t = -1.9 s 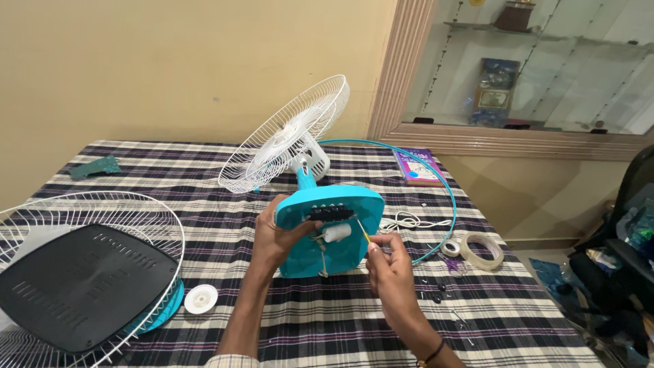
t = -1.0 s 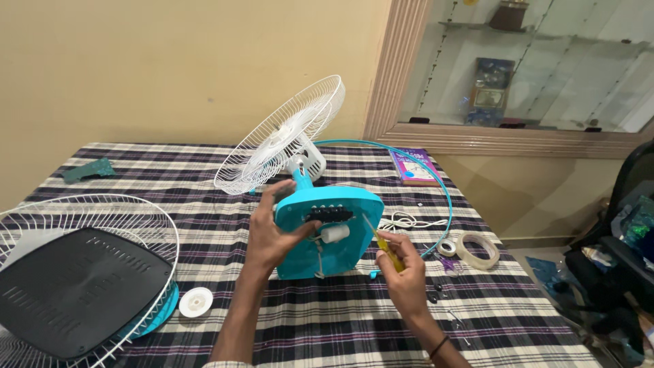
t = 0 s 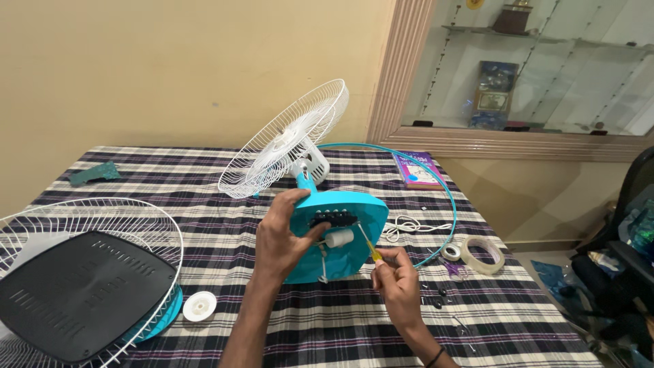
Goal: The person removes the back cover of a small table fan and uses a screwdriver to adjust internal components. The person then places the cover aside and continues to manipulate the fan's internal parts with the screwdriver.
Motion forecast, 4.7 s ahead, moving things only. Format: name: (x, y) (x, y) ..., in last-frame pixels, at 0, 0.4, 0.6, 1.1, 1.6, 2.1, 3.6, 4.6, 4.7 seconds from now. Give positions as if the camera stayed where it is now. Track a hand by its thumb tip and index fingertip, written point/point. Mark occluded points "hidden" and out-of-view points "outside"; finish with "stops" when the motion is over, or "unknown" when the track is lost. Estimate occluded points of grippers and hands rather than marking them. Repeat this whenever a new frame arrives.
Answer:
yellow-handled screwdriver: (375, 254) (376, 252) (379, 251) (372, 241) (379, 252) (401, 246) (369, 251) (386, 251) (391, 251)
left hand: (330, 227)/(307, 192) (329, 227)/(306, 192) (328, 228)/(307, 193) (329, 226)/(308, 193) (329, 226)/(307, 192) (329, 227)/(307, 192) (327, 222)/(301, 190) (335, 230)/(323, 194) (336, 229)/(323, 194)
right hand: (380, 261)/(374, 255) (380, 258)/(375, 254) (384, 256)/(379, 253) (376, 264)/(377, 244) (382, 269)/(372, 247) (403, 248)/(394, 235) (372, 259)/(363, 244) (381, 255)/(381, 232) (385, 256)/(385, 235)

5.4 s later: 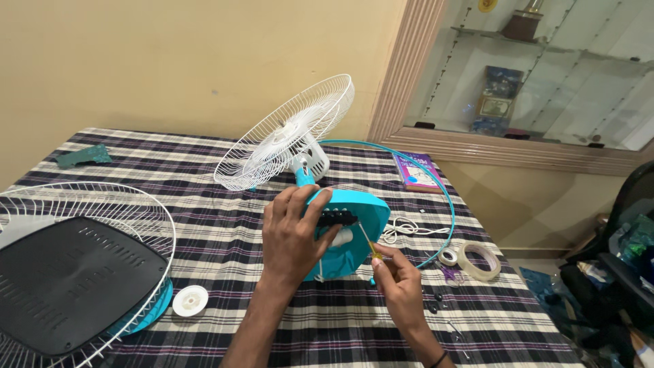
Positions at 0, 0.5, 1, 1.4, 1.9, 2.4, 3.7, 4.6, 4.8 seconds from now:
yellow-handled screwdriver: (375, 252) (368, 241) (379, 255) (376, 254) (372, 252) (374, 249) (377, 258) stops
left hand: (338, 228)/(329, 192) (337, 228)/(328, 192) (336, 229)/(328, 191) (337, 230)/(328, 191) (339, 231)/(327, 192) (335, 220)/(315, 184) (336, 224)/(304, 176) (336, 224)/(309, 183) (335, 226)/(310, 185)
right hand: (376, 261)/(370, 246) (371, 264)/(372, 241) (375, 261)/(376, 241) (377, 261)/(370, 247) (375, 260)/(367, 248) (375, 261)/(374, 239) (385, 263)/(379, 261) (380, 263)/(378, 257) (378, 262)/(379, 250)

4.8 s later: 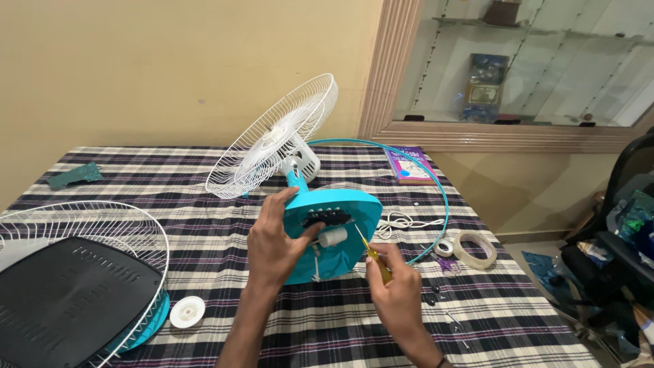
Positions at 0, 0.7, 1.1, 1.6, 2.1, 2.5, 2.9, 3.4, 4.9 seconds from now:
yellow-handled screwdriver: (372, 254) (388, 242) (376, 262) (364, 266) (366, 269) (364, 267) (364, 266) (371, 257) (373, 263)
left hand: (323, 227)/(295, 188) (329, 222)/(322, 219) (377, 243)/(382, 251) (359, 243)/(367, 257) (363, 246)/(372, 259) (362, 245)/(370, 257) (351, 239)/(348, 261) (337, 243)/(333, 249) (366, 246)/(369, 254)
right hand: (370, 259)/(370, 247) (392, 249)/(387, 240) (379, 260)/(372, 257) (385, 253)/(373, 264) (371, 268)/(358, 280) (369, 266)/(356, 278) (365, 267)/(358, 277) (367, 268)/(381, 274) (384, 262)/(368, 275)

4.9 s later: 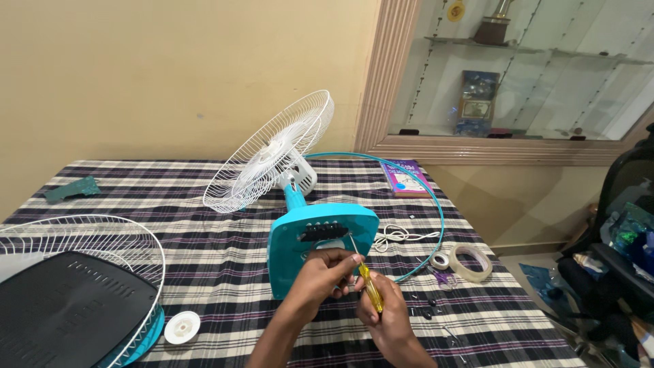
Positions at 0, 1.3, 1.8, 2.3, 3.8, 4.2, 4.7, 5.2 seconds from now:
yellow-handled screwdriver: (366, 275) (366, 273) (367, 273) (369, 272) (374, 261) (372, 262) (380, 264) (373, 268)
left hand: (359, 258)/(362, 266) (315, 243)/(298, 216) (315, 243)/(303, 225) stops
right hand: (377, 273)/(362, 287) (375, 274)/(364, 291) (377, 274)/(365, 289) (381, 272)/(366, 287) (383, 265)/(379, 274) (371, 272)/(379, 263) (382, 268)/(383, 262) (384, 269)/(371, 277)

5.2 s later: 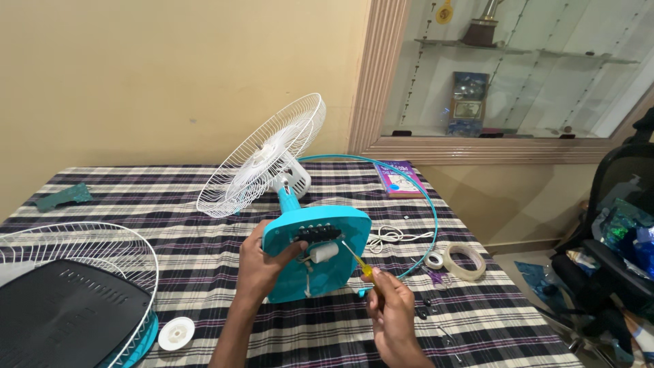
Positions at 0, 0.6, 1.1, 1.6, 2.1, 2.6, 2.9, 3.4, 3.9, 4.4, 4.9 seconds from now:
right hand: (378, 271)/(365, 279) (379, 269)/(363, 278) (378, 272)/(359, 278) (381, 272)/(356, 281) (371, 269)/(363, 276) (363, 275)/(370, 261) (378, 265)/(377, 266) (378, 263)/(369, 276) (374, 263)/(373, 267) (366, 270)/(372, 264) (369, 269)/(373, 263)

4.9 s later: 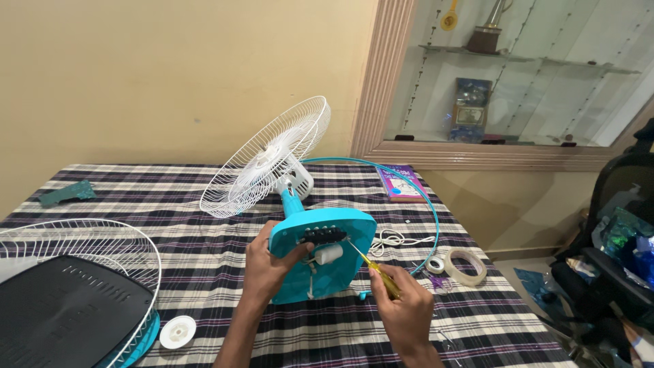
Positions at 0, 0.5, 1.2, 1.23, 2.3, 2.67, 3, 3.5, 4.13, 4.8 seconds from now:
yellow-handled screwdriver: (374, 267) (373, 267) (380, 264) (380, 265) (376, 266) (376, 266) (374, 266) (366, 268) (404, 277) (393, 314)
left hand: (312, 247)/(298, 237) (312, 247)/(298, 237) (311, 246)/(298, 237) (312, 246)/(298, 237) (312, 247)/(298, 237) (312, 246)/(298, 236) (311, 246)/(298, 236) (311, 246)/(298, 236) (317, 249)/(282, 232) (369, 298)/(366, 282)
right hand: (373, 273)/(377, 267) (371, 276)/(380, 266) (384, 267)/(379, 269) (383, 267)/(378, 270) (380, 267)/(372, 272) (381, 267)/(373, 272) (375, 271)/(372, 270) (368, 281)/(369, 271) (402, 282)/(402, 271) (399, 325)/(401, 315)

